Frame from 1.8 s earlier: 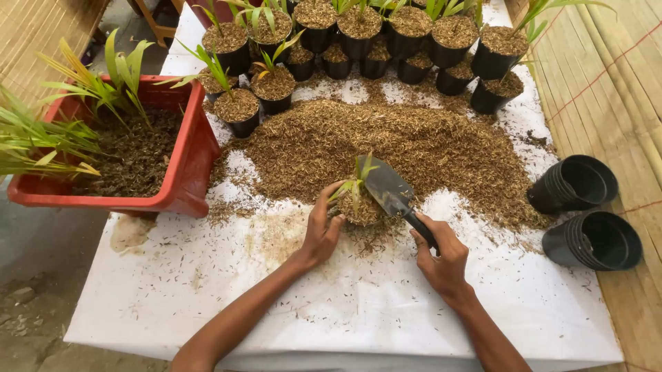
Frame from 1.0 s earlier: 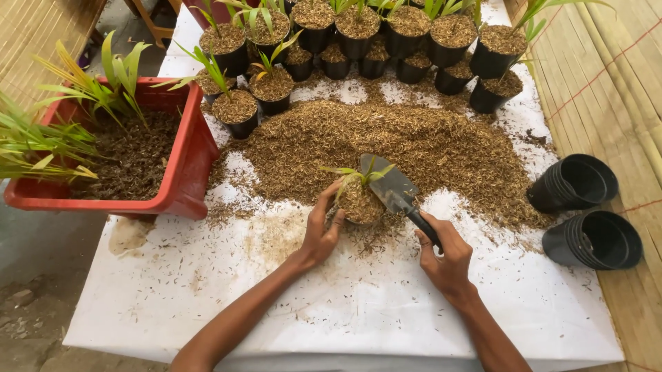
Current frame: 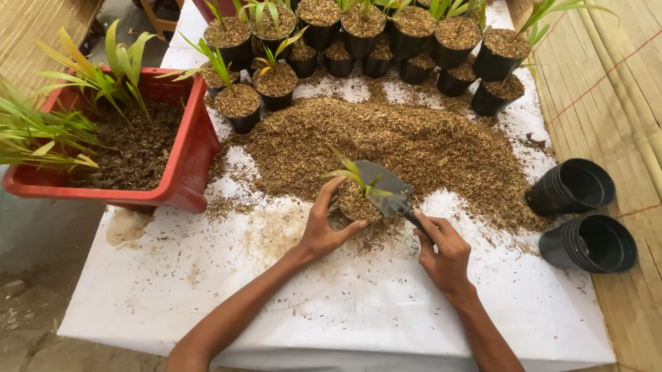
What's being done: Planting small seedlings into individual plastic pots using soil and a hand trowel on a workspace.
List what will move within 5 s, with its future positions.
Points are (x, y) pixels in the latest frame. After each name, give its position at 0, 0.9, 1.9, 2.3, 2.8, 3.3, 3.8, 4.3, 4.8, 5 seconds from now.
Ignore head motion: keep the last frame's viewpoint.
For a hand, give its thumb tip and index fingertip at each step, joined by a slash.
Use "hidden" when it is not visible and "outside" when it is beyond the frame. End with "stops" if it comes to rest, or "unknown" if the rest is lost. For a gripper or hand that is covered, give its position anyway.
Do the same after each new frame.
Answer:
black hand trowel: (396, 202) (401, 199) (461, 216) (468, 205) (439, 198) (420, 204) (445, 224) (484, 214) (428, 221) (446, 223)
right hand: (418, 228)/(416, 211) (422, 226)/(422, 208) (474, 235)/(476, 217) (486, 228)/(486, 212) (455, 225)/(460, 206) (442, 234)/(441, 219) (466, 246)/(464, 231) (497, 245)/(505, 225) (446, 248)/(448, 228) (464, 249)/(467, 228)

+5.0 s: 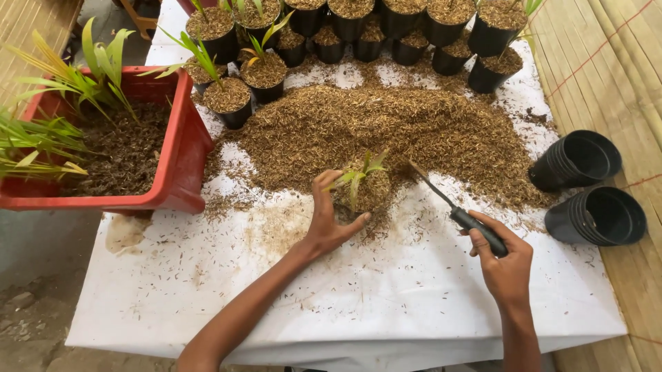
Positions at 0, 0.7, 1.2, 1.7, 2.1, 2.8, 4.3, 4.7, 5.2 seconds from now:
black hand trowel: (451, 207) (432, 209) (472, 197) (430, 192) (434, 210) (447, 194) (431, 207) (453, 211) (491, 205)
right hand: (471, 232)/(473, 210) (456, 232)/(453, 216) (490, 232)/(493, 210) (456, 229)/(458, 209) (458, 233)/(457, 219) (467, 230)/(473, 213) (451, 238)/(455, 220) (475, 240)/(476, 225) (508, 245)/(517, 223)

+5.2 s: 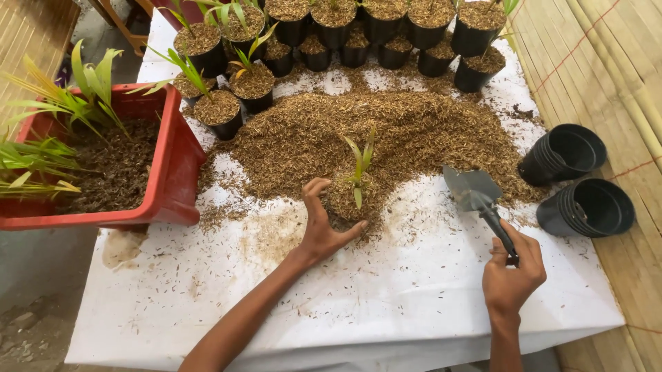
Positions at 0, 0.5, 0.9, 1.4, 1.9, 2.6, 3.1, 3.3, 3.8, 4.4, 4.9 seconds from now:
black hand trowel: (481, 203) (435, 209) (474, 208) (474, 200) (426, 207) (425, 205) (390, 215) (392, 216) (378, 219) (376, 215) (386, 192)
left hand: (368, 224)/(332, 182) (365, 223)/(331, 178) (353, 223)/(326, 171) (367, 227)/(326, 175) (368, 226)/(326, 179) (366, 221)/(336, 174) stops
right hand: (500, 242)/(507, 220) (460, 238)/(461, 223) (490, 239)/(497, 223) (492, 235)/(499, 221) (451, 242)/(456, 227) (439, 241)/(420, 238) (399, 235)/(384, 254) (396, 240)/(379, 257) (384, 245)/(368, 264) (382, 242)/(367, 254) (402, 219)/(394, 221)

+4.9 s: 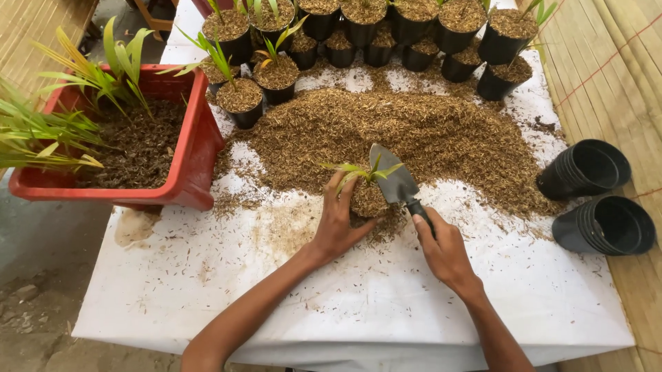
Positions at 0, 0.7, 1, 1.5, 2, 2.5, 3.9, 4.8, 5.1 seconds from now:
left hand: (382, 218)/(359, 173) (383, 223)/(352, 171) (371, 219)/(353, 174) (382, 219)/(351, 174) (380, 221)/(350, 173) (381, 221)/(351, 172) (380, 222)/(352, 170) (378, 220)/(353, 171) (366, 216)/(346, 168)
right hand: (419, 219)/(409, 222) (420, 211)/(406, 208) (425, 209)/(408, 204) (419, 212)/(403, 211) (419, 213)/(405, 209) (422, 212)/(409, 208) (413, 216)/(401, 214) (422, 212)/(408, 209) (429, 212)/(413, 206)

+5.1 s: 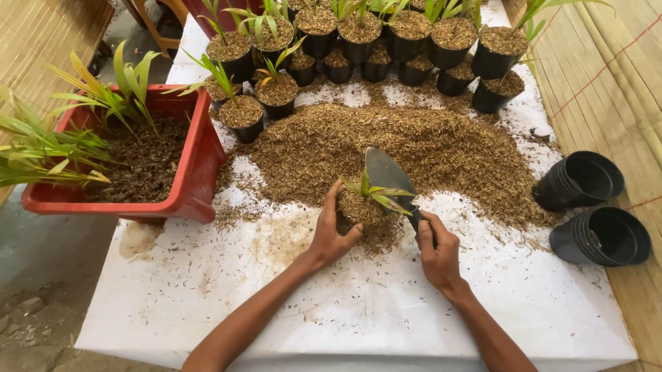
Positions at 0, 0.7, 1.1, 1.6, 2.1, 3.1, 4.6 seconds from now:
left hand: (362, 228)/(343, 181) (350, 224)/(342, 177) (346, 218)/(344, 182) (376, 232)/(347, 186) (371, 229)/(361, 186) (353, 222)/(366, 194) (347, 219)/(342, 189)
right hand: (424, 223)/(409, 218) (437, 214)/(426, 214) (429, 213)/(417, 218) (433, 213)/(422, 216) stops

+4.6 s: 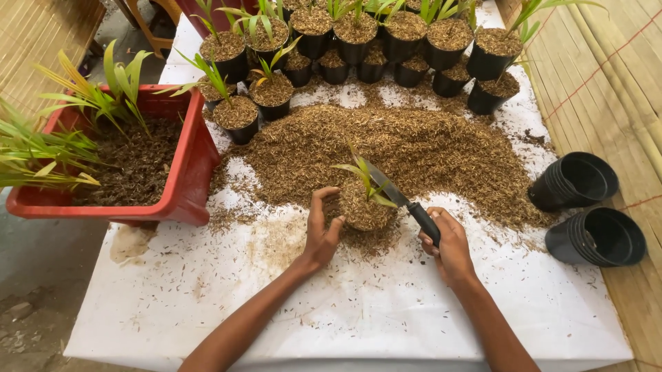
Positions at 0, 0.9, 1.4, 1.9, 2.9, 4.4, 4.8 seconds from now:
left hand: (344, 221)/(339, 190) (371, 235)/(348, 186) (371, 232)/(345, 187) (373, 234)/(341, 187) (361, 227)/(342, 184) (370, 235)/(360, 199) (355, 225)/(356, 194)
right hand: (434, 215)/(422, 217) (431, 217)/(418, 220) (432, 216)/(419, 219) (435, 216)/(422, 217) (435, 218)/(423, 218) (400, 235)/(408, 218) (406, 242)/(414, 223)

